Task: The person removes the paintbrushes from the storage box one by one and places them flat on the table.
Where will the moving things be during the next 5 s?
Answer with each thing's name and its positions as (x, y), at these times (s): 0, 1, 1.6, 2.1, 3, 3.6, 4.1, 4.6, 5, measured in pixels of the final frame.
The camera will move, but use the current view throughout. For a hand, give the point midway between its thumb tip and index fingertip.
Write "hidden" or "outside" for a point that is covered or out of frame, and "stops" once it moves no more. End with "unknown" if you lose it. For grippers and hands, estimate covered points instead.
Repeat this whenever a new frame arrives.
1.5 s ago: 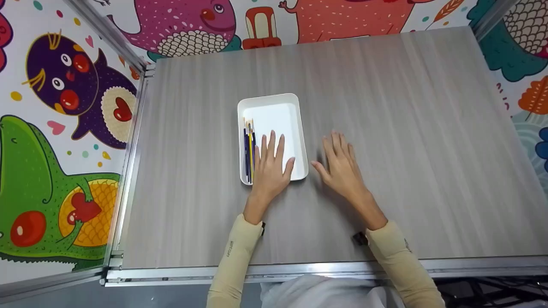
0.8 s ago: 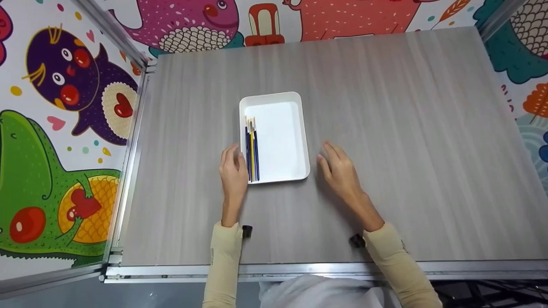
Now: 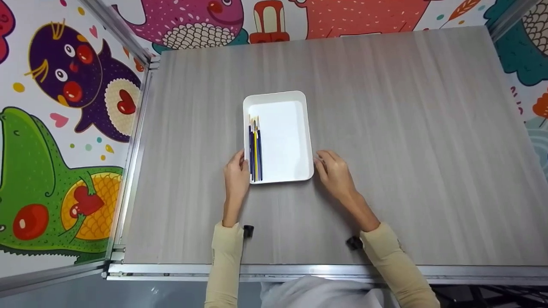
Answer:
right hand: (315, 160) (297, 161) (281, 163) (272, 166) (264, 165) stops

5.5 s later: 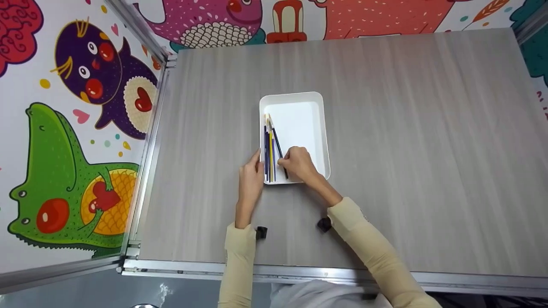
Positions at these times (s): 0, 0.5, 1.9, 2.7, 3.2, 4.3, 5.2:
dark navy paintbrush: (278, 146) (285, 146) (311, 132) (328, 133) (341, 132) (359, 142) (359, 143)
right hand: (284, 166) (290, 166) (317, 156) (333, 156) (344, 157) (365, 159) (365, 160)

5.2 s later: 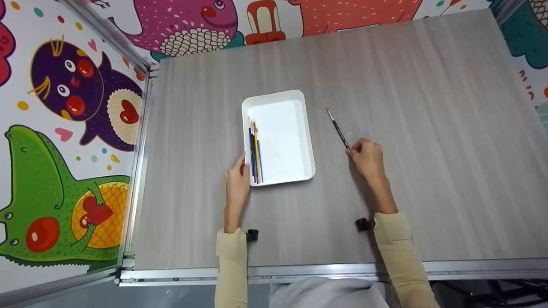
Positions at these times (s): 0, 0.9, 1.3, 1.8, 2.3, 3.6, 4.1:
right hand: (350, 154) (349, 155) (349, 156) (349, 156) (348, 156) (320, 159) (303, 162)

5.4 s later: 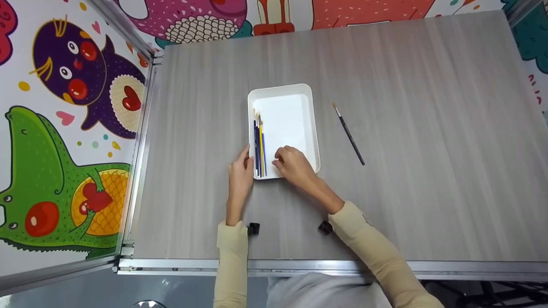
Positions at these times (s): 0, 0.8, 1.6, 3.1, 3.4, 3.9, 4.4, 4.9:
thin blue paintbrush: (265, 147) (265, 147) (265, 147) (265, 146) (265, 145) (265, 143) (268, 139) (274, 135)

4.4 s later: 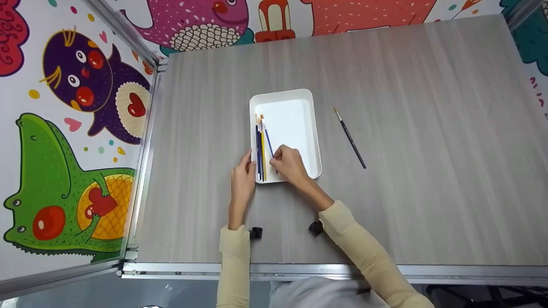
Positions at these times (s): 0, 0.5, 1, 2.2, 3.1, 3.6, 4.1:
thin blue paintbrush: (270, 144) (275, 140) (279, 136) (310, 126) (333, 130) (348, 131) (360, 135)
right hand: (275, 164) (281, 157) (283, 155) (310, 148) (332, 147) (346, 145) (359, 149)

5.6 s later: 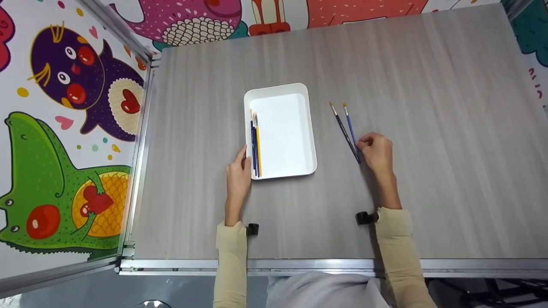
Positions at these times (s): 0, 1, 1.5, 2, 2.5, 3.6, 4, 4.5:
right hand: (359, 146) (359, 145) (358, 145) (358, 143) (354, 140) (345, 142) (338, 143) (321, 142)

